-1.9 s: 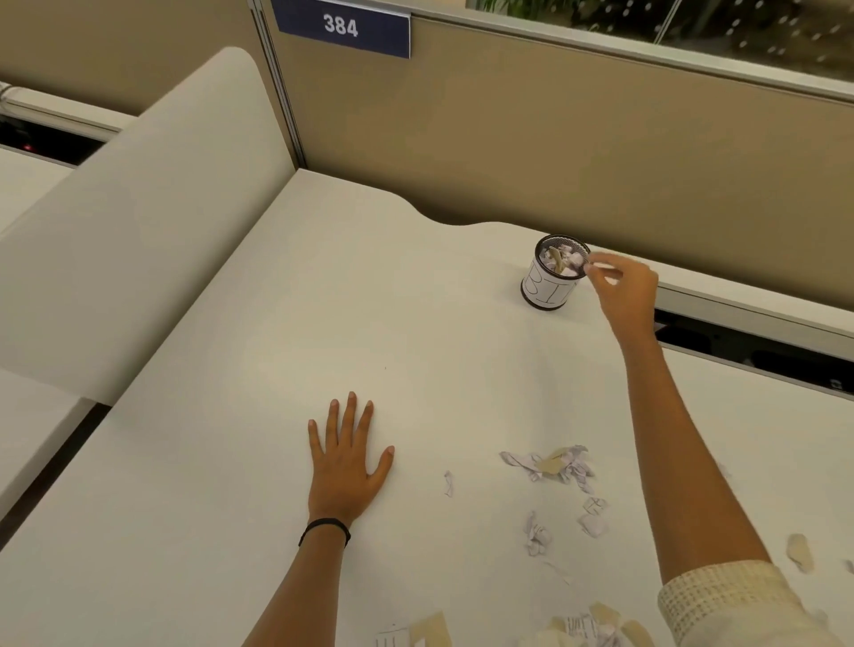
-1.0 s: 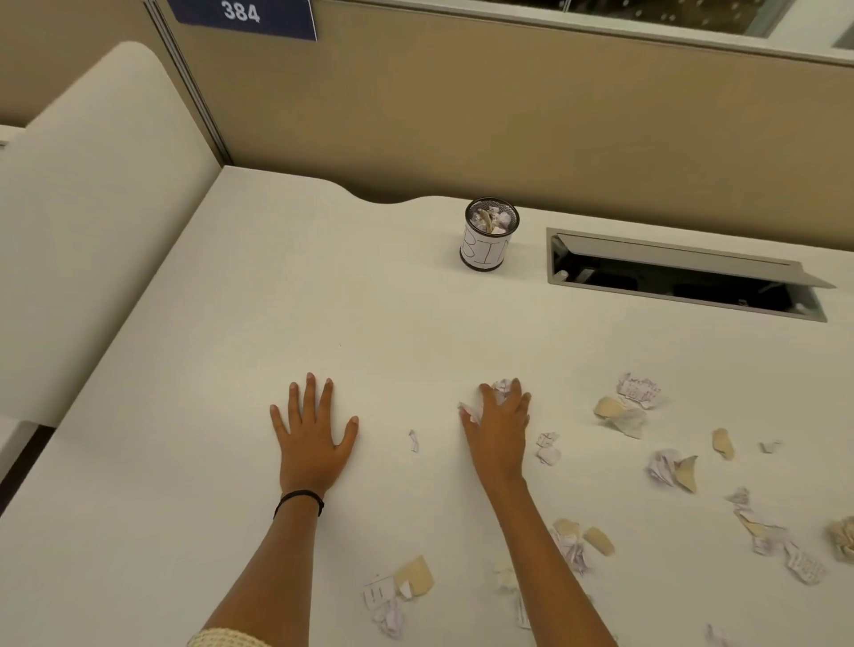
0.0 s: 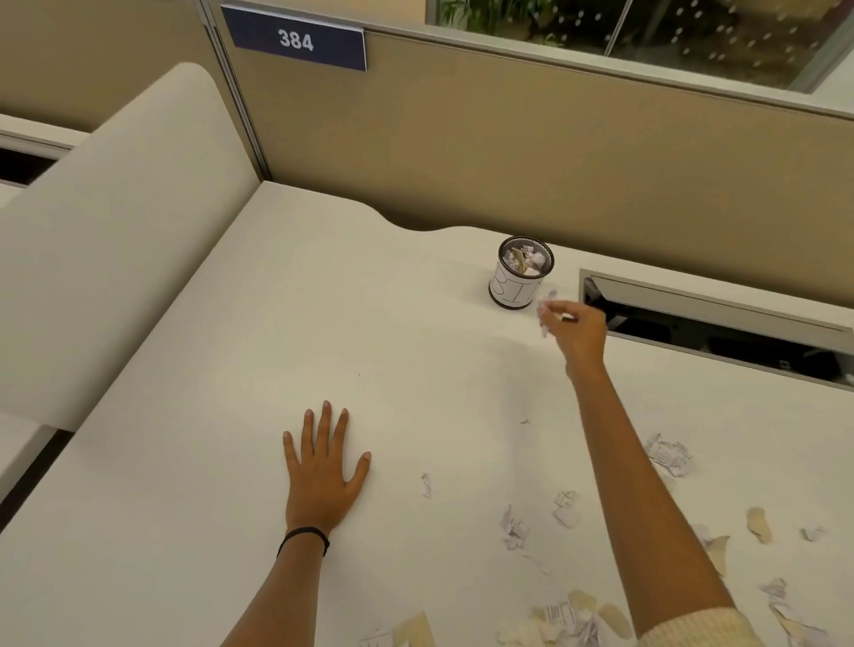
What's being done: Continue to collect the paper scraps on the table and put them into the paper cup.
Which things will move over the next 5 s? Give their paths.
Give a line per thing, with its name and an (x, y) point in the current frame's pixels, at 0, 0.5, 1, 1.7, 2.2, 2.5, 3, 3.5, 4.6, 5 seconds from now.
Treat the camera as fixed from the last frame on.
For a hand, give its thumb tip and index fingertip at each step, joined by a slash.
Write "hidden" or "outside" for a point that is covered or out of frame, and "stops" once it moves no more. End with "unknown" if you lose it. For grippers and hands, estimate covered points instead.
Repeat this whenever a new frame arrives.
twisted white and tan paper scraps: (547, 313) (523, 254) (526, 253) (526, 253) (526, 253) (526, 253) (526, 253) (526, 253) hidden hidden
crumpled white and beige paper scraps: (667, 456) (667, 456) (667, 456) (576, 526) (558, 542) (547, 531) (518, 497) (553, 385) (531, 287) (525, 259)
right hand: (537, 308)/(541, 306) (527, 251)/(524, 243) (627, 382)/(620, 367) (569, 482)/(579, 454) (549, 535)/(548, 483) (541, 523)/(533, 489) (526, 479)/(519, 491) (552, 390)/(552, 375) unknown

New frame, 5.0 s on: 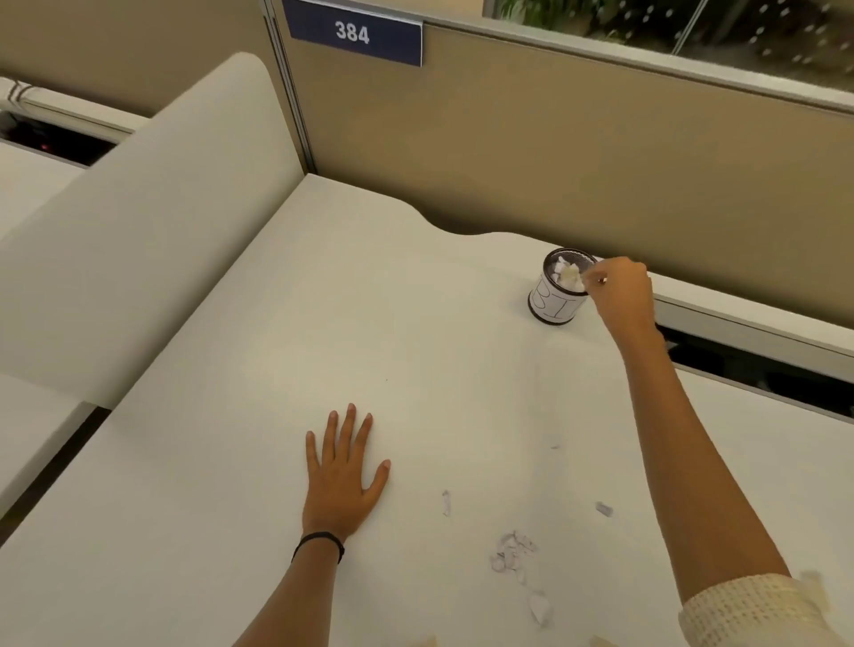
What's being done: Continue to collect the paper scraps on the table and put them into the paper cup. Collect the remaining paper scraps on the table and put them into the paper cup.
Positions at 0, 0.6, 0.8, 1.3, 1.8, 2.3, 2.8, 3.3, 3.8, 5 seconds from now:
bunch of cream and white paper scraps: outside outside outside outside outside outside outside (598, 628) (547, 587) (607, 302)
bunch of white scraps with flat tan piece: outside outside outside (463, 594) (509, 543) (525, 523) stops
flat printed scrap with small tan bits: hidden hidden hidden hidden hidden outside outside (541, 630) stops
left hand: (383, 458)/(365, 416) (387, 467)/(367, 418) (386, 473)/(366, 418) (375, 489)/(360, 439) (375, 507)/(363, 460) (392, 517)/(380, 464) (394, 519)/(383, 464) (395, 516)/(383, 465) (398, 504)/(390, 448) (419, 456)/(409, 405)
right hand: (596, 284)/(582, 284) (467, 492)/(479, 450) (422, 534)/(428, 485) outside (514, 610)/(518, 553) outside outside (589, 610)/(606, 562) (555, 587)/(538, 549) (608, 299)/(611, 292)

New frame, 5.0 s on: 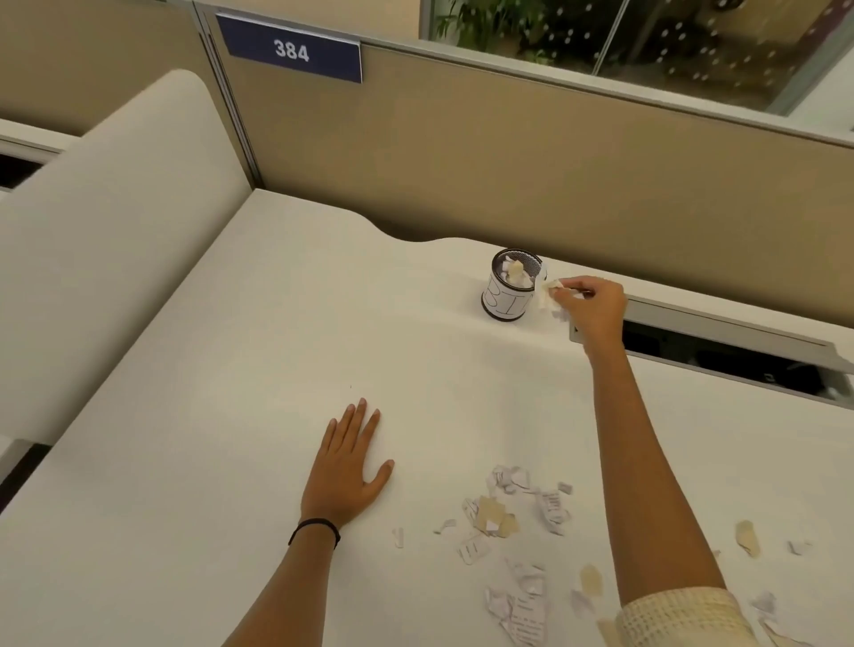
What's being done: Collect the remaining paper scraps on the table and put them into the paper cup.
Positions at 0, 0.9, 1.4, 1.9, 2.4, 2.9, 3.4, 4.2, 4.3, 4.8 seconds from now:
bunch of cream and white paper scraps: (551, 295) (517, 270) (513, 266) (510, 267) (517, 271) (517, 271) (517, 271) (517, 271) (517, 271) hidden
bunch of white scraps with flat tan piece: (498, 504) (498, 504) (498, 504) (498, 504) (498, 504) (491, 494) (470, 493) (537, 340) (539, 299) (515, 266)
right hand: (552, 293)/(555, 287) (533, 254)/(531, 253) (489, 278)/(505, 266) (484, 274)/(508, 272) (558, 393)/(565, 370) (491, 512)/(516, 454) (473, 523)/(463, 491) (528, 348)/(527, 339) (532, 310)/(530, 302) (515, 269)/(512, 262)

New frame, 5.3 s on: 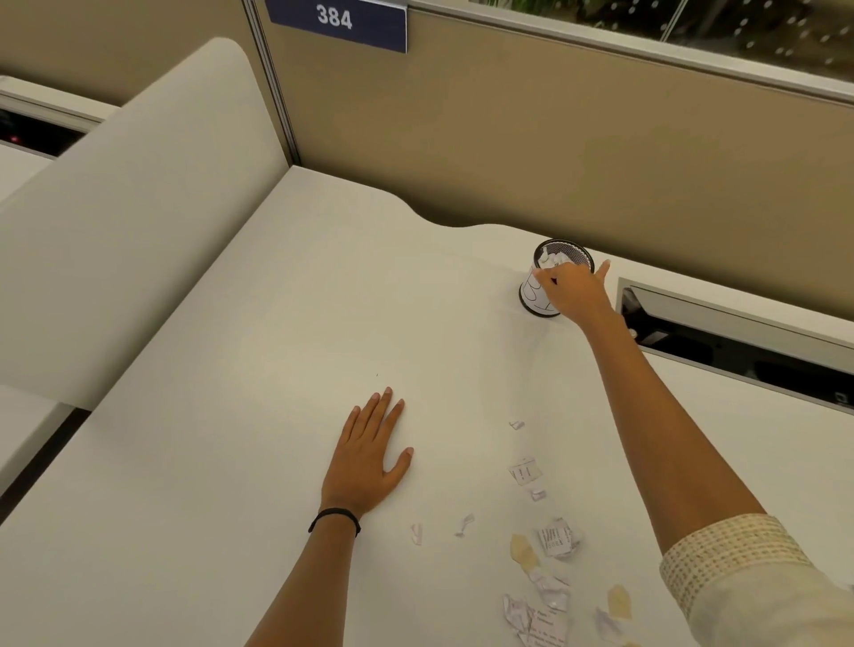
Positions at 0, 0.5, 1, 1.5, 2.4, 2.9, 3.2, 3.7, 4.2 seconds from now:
bunch of crumpled printed white scraps: (555, 540) (555, 540) (555, 540) (555, 540) (569, 598) (541, 555) (543, 521) (582, 400) (588, 260)
flat printed scrap with small tan bits: (544, 627) (544, 627) (544, 627) (544, 627) (575, 638) (550, 606) (535, 588) stops
left hand: (408, 447)/(400, 398) (408, 446)/(400, 398) (408, 448)/(400, 401) (413, 460)/(397, 401) (410, 475)/(400, 425) (404, 481)/(400, 431) (403, 474)/(400, 428) (400, 469)/(396, 423) (400, 467)/(394, 421)
right hand: (544, 267)/(546, 279) (567, 272)/(560, 280) (504, 455)/(511, 417) (424, 571)/(409, 532) (548, 614)/(540, 540) (527, 574)/(521, 544) (542, 533)/(534, 519) (563, 398)/(563, 389) (573, 258)/(572, 257)

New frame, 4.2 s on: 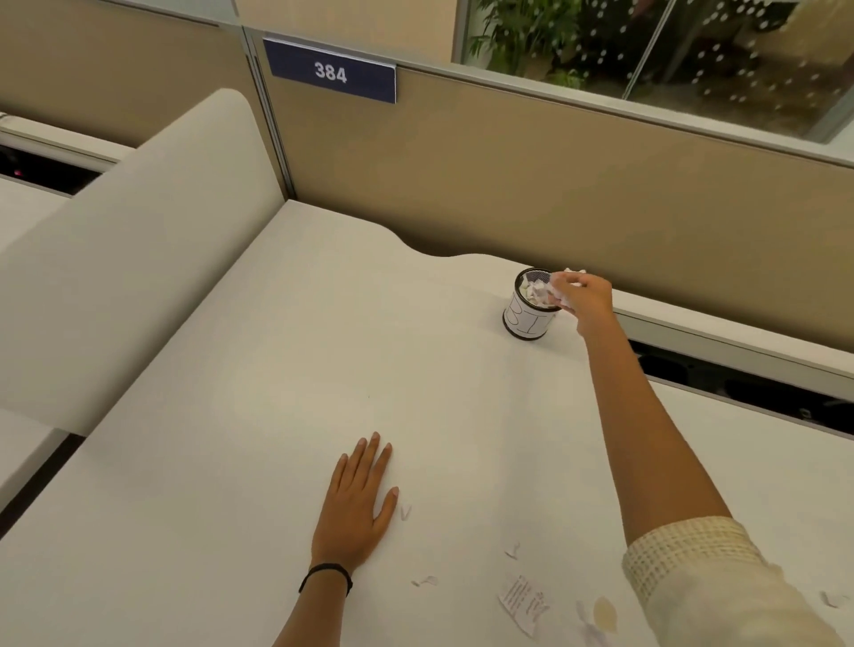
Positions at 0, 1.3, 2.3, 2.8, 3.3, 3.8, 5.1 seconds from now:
flat printed scrap with small tan bits: (523, 603) (523, 603) (523, 603) (582, 593) (561, 570) (554, 578) (568, 320)
left hand: (391, 486)/(385, 441) (383, 482)/(386, 448) (400, 534)/(392, 490) (406, 558)/(395, 500) (407, 557)/(396, 501) (427, 536)/(410, 484) (441, 482)/(432, 434)
right hand: (551, 285)/(549, 284) (414, 611)/(402, 560) outside/(638, 641) (591, 620)/(616, 575) (553, 584)/(565, 532) (527, 598)/(523, 572) (566, 313)/(570, 310)

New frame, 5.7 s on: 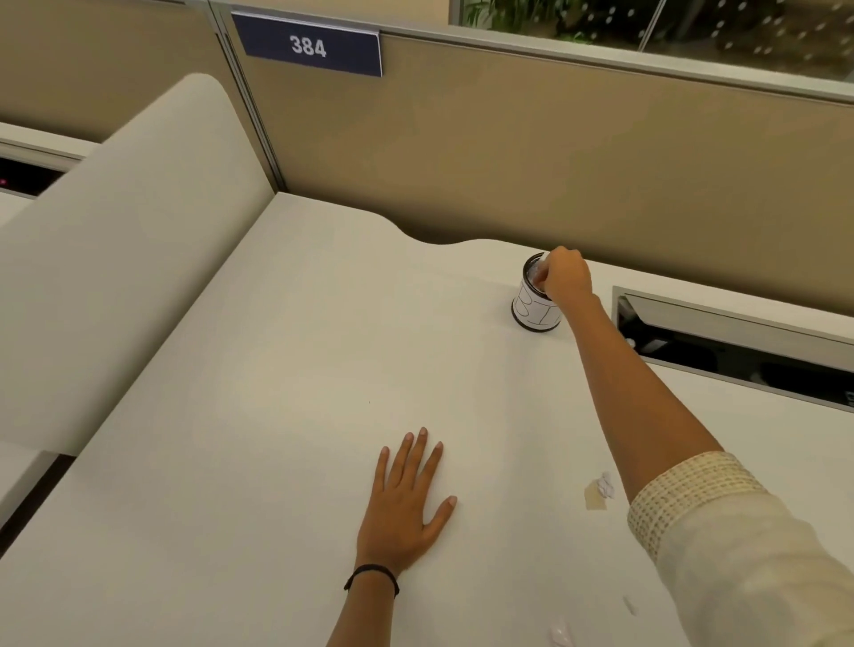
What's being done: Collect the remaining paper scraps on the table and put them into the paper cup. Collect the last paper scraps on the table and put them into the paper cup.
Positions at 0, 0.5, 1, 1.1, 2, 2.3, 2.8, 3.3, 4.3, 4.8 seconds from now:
small white paper scrap: (560, 635) (560, 635) (560, 635) (560, 635) outside (556, 627) (591, 442) (567, 273) hidden hidden
crumpled white scrap with tan flap: (762, 625) (762, 625) (762, 625) (762, 625) (762, 625) (762, 625) (762, 625) (769, 628) (782, 633) (741, 606)
left hand: (450, 492)/(437, 440) (451, 493)/(438, 440) (450, 496)/(438, 442) (450, 496)/(438, 442) (449, 515)/(440, 458) (448, 511)/(439, 455) (443, 499)/(436, 447) (442, 498)/(434, 448) (446, 504)/(439, 449) (446, 507)/(438, 451)
right hand: (545, 281)/(543, 275) (562, 282)/(551, 283) (579, 463)/(577, 439) (575, 504)/(578, 468) outside (564, 640)/(548, 630) (591, 449)/(588, 440) (565, 271)/(557, 279) (706, 576)/(714, 541) (710, 620)/(745, 574)

